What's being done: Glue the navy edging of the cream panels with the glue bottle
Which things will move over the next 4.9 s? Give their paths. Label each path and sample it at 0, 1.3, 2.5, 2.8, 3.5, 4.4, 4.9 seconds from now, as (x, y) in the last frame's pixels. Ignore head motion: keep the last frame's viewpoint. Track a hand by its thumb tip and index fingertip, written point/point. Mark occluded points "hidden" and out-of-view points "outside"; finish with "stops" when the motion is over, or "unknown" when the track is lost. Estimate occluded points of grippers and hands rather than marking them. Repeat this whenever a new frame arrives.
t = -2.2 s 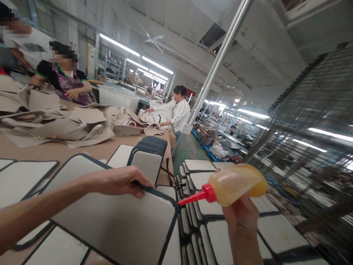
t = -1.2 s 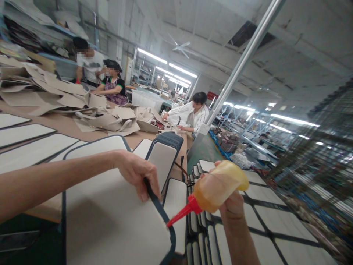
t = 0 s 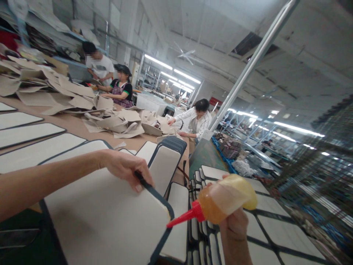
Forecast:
cream panel with navy edging: (105, 213) (102, 210) (88, 214) (87, 212) (86, 207) (115, 209) (111, 211)
yellow glue bottle with red nozzle: (224, 199) (222, 195) (217, 208) (216, 209) (222, 208) (214, 194) (210, 194)
left hand: (148, 195)/(151, 199) (146, 181)/(144, 189) (137, 180)/(144, 183) (137, 175)/(144, 175) (136, 165)/(142, 167) (141, 167)/(138, 168) (141, 166)/(138, 167)
right hand: (234, 200)/(228, 179) (231, 197)/(230, 182) (225, 209)/(223, 191) (223, 208)/(223, 191) (227, 210)/(234, 195) (220, 195)/(226, 187) (215, 195)/(221, 186)

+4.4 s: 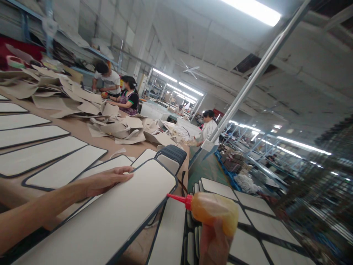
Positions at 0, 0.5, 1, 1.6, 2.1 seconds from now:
cream panel with navy edging: (105, 221) (101, 222) (101, 226) (102, 231) (106, 237)
yellow glue bottle with red nozzle: (213, 211) (208, 211) (204, 214) (206, 219) (208, 230)
right hand: (219, 213)/(226, 204) (214, 213)/(221, 203) (210, 215)/(216, 204) (211, 224)/(216, 207) (215, 237)/(214, 224)

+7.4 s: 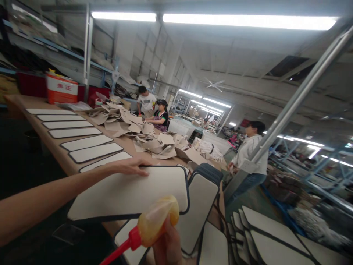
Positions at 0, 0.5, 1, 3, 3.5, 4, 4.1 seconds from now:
cream panel with navy edging: (132, 193) (110, 197) (104, 207) (99, 206) (107, 218) (113, 222) (112, 222)
yellow glue bottle with red nozzle: (156, 220) (215, 206) (216, 196) (227, 227) (226, 230) (224, 233) (223, 232)
left hand: (148, 172)/(154, 163) (130, 179)/(141, 173) (135, 162)/(141, 162) (128, 181)/(139, 177) (133, 185)/(142, 179) (134, 190)/(142, 183) (134, 190)/(142, 183)
right hand: (170, 214)/(163, 205) (221, 206)/(218, 196) (221, 197)/(223, 184) (234, 233)/(243, 213) unknown

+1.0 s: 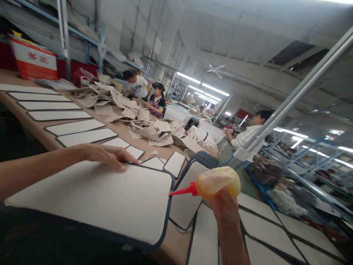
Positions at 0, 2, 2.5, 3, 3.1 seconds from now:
cream panel with navy edging: (99, 197) (94, 197) (103, 207) (111, 210) (109, 210)
yellow glue bottle with red nozzle: (216, 183) (226, 211) (225, 214) (223, 216) (222, 215)
left hand: (131, 149)/(138, 149) (125, 170)/(136, 166) (130, 174)/(139, 167) (132, 179)/(139, 171) (131, 179)/(139, 171)
right hand: (221, 185)/(223, 171) (234, 217)/(241, 198) unknown

